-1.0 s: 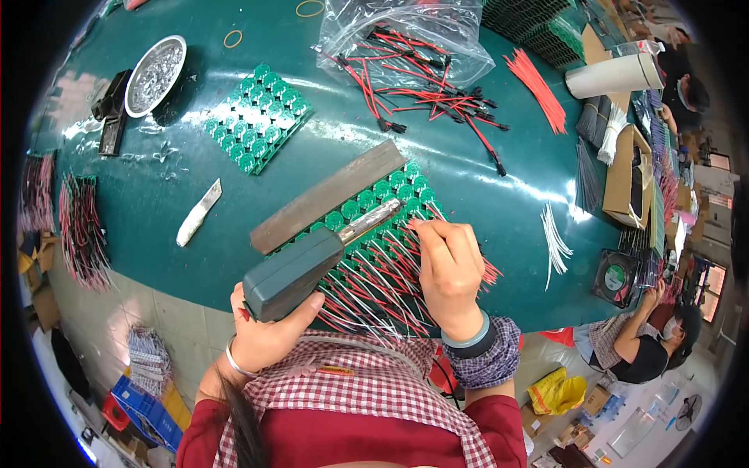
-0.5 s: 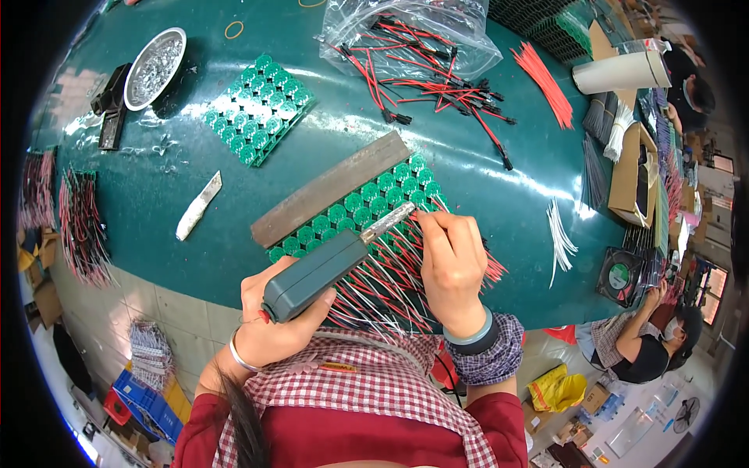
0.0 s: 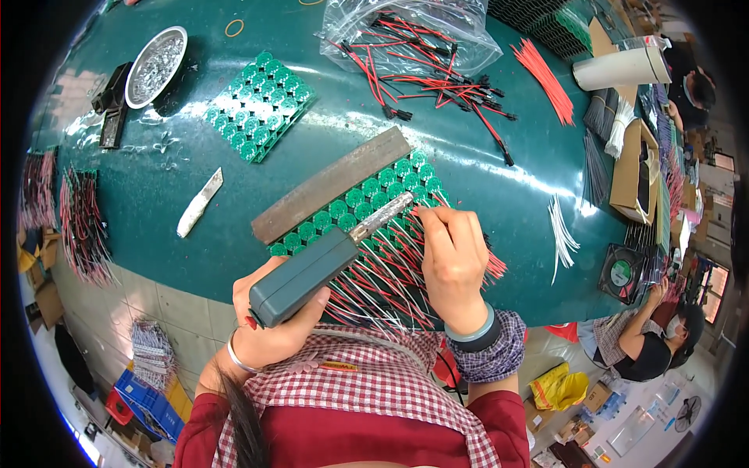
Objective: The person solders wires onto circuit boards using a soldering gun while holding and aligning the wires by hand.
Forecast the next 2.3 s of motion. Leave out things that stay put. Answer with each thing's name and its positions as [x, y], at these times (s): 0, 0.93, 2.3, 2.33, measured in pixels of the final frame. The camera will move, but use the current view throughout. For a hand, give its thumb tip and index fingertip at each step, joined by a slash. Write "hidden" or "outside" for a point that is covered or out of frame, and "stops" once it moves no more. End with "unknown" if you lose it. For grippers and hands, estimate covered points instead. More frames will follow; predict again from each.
dark green soldering gun: [312, 268] [310, 275] [258, 243] [260, 243]
small bunch of short red wires: [491, 263] [481, 267] [554, 259] [555, 253]
left hand: [324, 291]/[317, 277] [316, 299]/[311, 284] [281, 267]/[272, 239] [283, 269]/[275, 241]
right hand: [430, 232]/[427, 209] [418, 239]/[415, 217] [505, 234]/[507, 229] [509, 234]/[511, 232]

